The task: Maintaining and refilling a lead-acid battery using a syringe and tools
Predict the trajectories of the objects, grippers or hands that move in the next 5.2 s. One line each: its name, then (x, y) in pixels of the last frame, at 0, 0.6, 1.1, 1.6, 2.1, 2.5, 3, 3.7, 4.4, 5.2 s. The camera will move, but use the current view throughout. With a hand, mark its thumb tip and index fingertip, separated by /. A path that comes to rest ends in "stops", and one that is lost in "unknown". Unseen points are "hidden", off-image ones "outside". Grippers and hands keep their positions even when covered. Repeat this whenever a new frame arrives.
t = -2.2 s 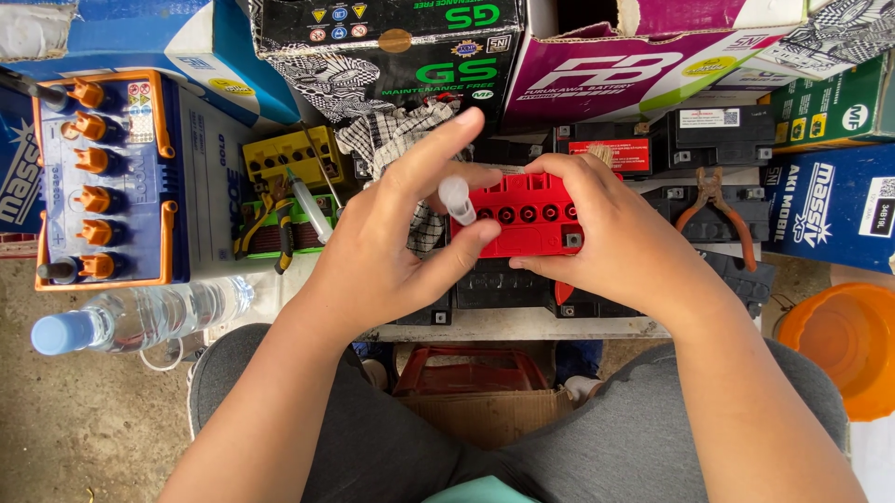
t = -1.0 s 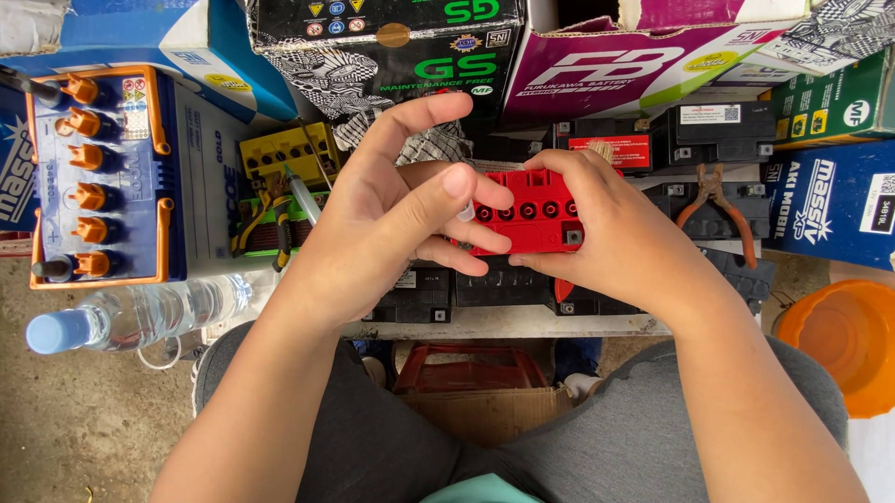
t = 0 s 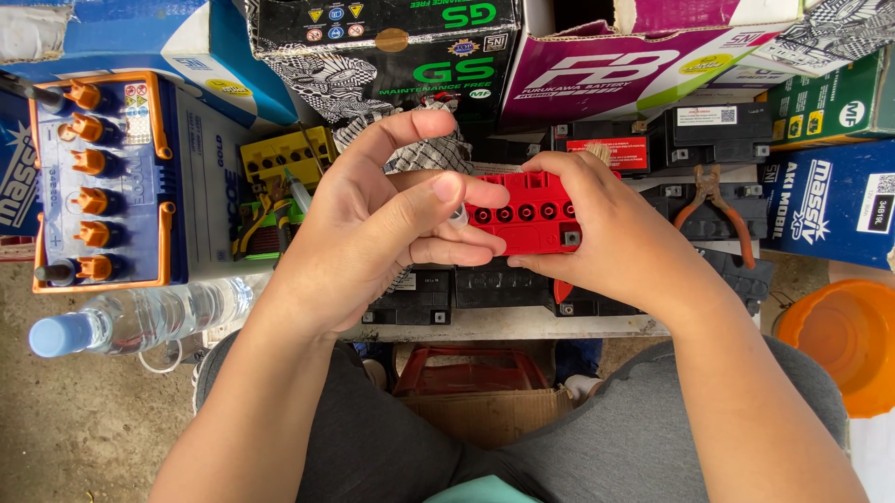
left hand: (455, 181)/(450, 129) (450, 177)/(445, 132) (453, 176)/(435, 139) (453, 186)/(455, 169) (456, 188)/(513, 189) (458, 185)/(505, 196) (462, 191)/(524, 186) (449, 180)/(510, 172) (451, 187)/(500, 161) (437, 165)/(501, 171)
right hand: (515, 265)/(525, 178) (513, 266)/(523, 178) (512, 267)/(523, 178) (516, 272)/(526, 177) (517, 267)/(523, 180) (517, 270)/(534, 131) (526, 269)/(541, 142) stops

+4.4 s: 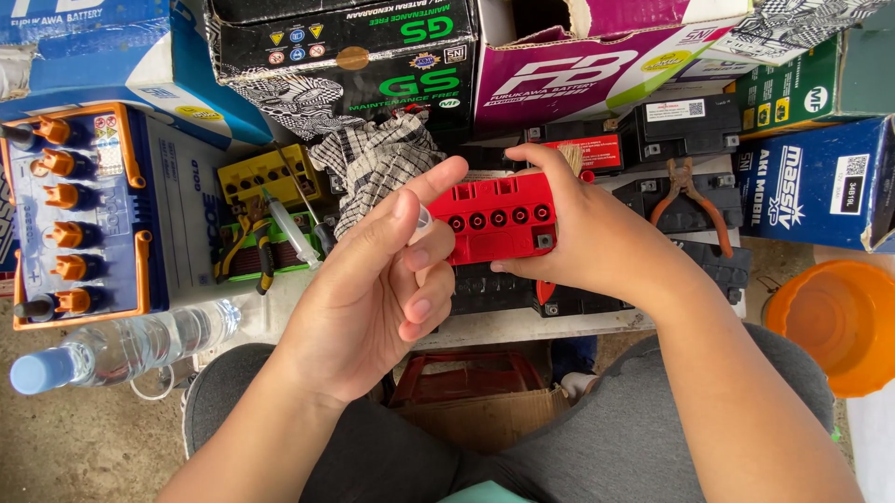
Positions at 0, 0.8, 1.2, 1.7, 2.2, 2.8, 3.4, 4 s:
left hand: (409, 202)/(462, 170) (394, 181)/(464, 180) (403, 194)/(463, 189) (399, 188)/(455, 194) (410, 190)/(457, 199) (420, 196)/(460, 205) (419, 229)/(467, 226) (469, 263)/(468, 208)
right hand: (499, 278)/(509, 154) (500, 278)/(510, 154) (500, 280)/(511, 154) (500, 280)/(510, 156) (500, 279)/(510, 157) (501, 278)/(511, 156) (501, 279)/(511, 159) (546, 286)/(578, 142)

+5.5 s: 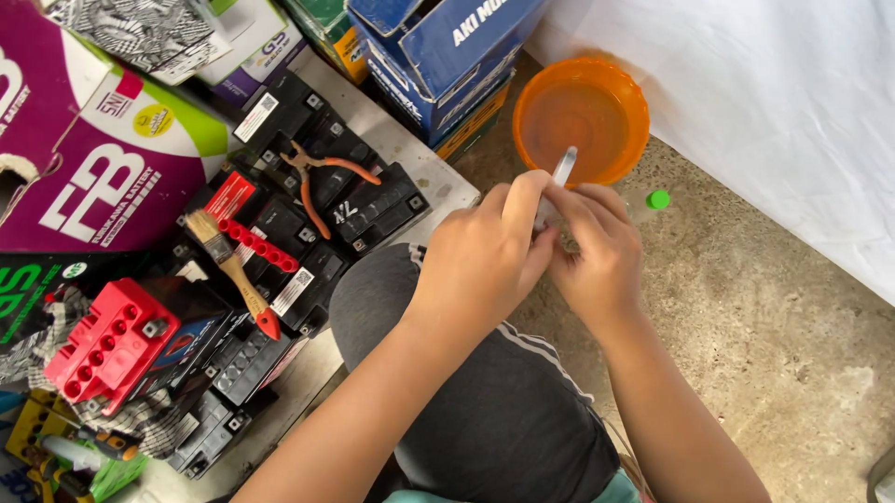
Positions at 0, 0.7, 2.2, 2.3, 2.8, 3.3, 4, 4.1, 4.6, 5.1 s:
clear plastic syringe: (554, 186) (567, 147) (557, 140) (557, 140) (562, 137) (561, 139) (561, 141) (562, 142) (572, 128) (416, 178)
left hand: (548, 236)/(541, 186) (553, 167)/(558, 132) (545, 158)/(548, 130) (546, 159)/(549, 135) (555, 157)/(554, 141) (559, 158)/(556, 136) (561, 157)/(556, 137) (562, 156)/(558, 136) (538, 161)/(549, 86) (394, 219)/(399, 132)
right hand: (561, 215)/(547, 187) (562, 158)/(563, 143) (555, 152)/(547, 148) (556, 154)/(548, 150) (557, 149)/(554, 145) (555, 143)/(560, 139) (563, 145)/(564, 135) (566, 147)/(565, 137) (564, 132)/(566, 121) (407, 199)/(407, 186)

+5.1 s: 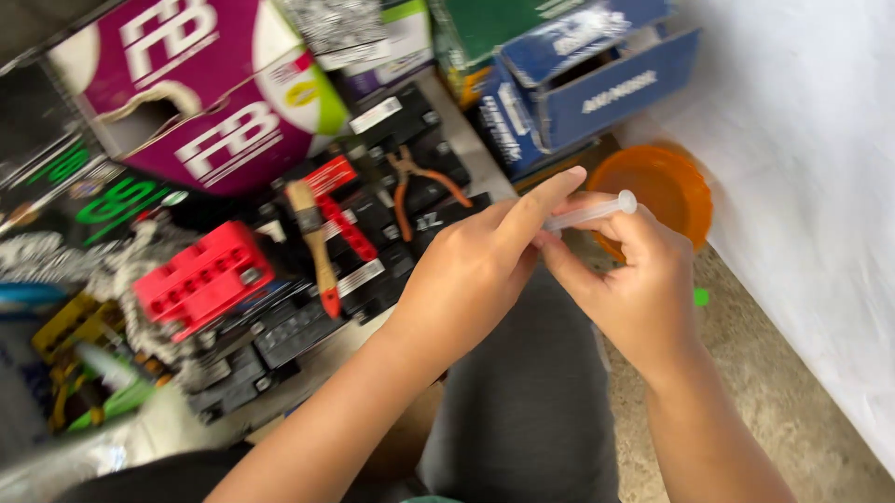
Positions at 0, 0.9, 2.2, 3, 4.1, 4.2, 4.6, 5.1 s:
clear plastic syringe: (566, 219) outside (5, 288) (10, 289) (13, 293) (21, 291) (35, 292) (27, 295)
left hand: (525, 246)/(573, 178) (59, 306)/outside (59, 310)/outside (61, 306)/outside (60, 307)/outside (66, 307)/outside (90, 305)/outside (78, 304)/outside
right hand: (548, 233)/(557, 224) (138, 228)/(139, 206) (136, 235)/(148, 226) (138, 235)/(150, 226) (139, 237)/(152, 228) stops

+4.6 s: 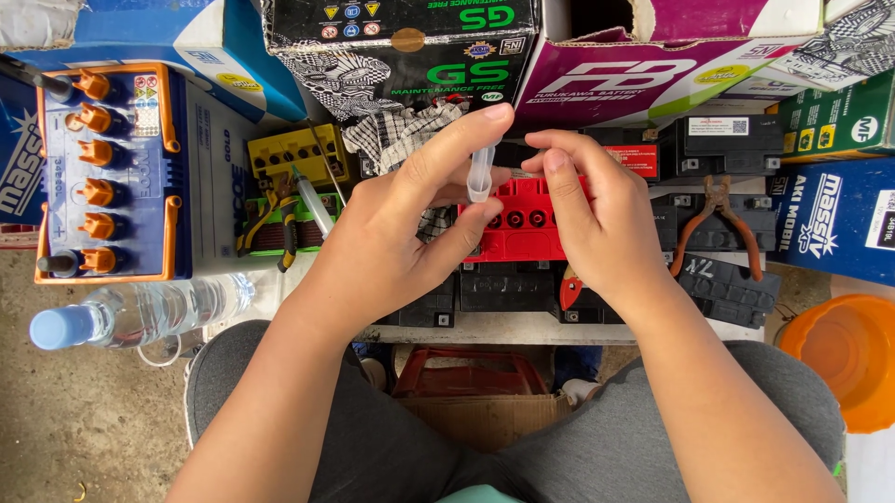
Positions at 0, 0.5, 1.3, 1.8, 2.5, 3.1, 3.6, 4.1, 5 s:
clear plastic syringe: (480, 172) (475, 172) (475, 175) (472, 178) (471, 181) (472, 182) (472, 183) (474, 190) (474, 194)
left hand: (490, 208)/(499, 122) (486, 202)/(487, 125) (487, 207)/(486, 131) (484, 205)/(482, 135) (482, 196)/(506, 122) (483, 196)/(505, 132) (484, 197)/(505, 135) (486, 201)/(510, 150) (483, 199)/(504, 161)

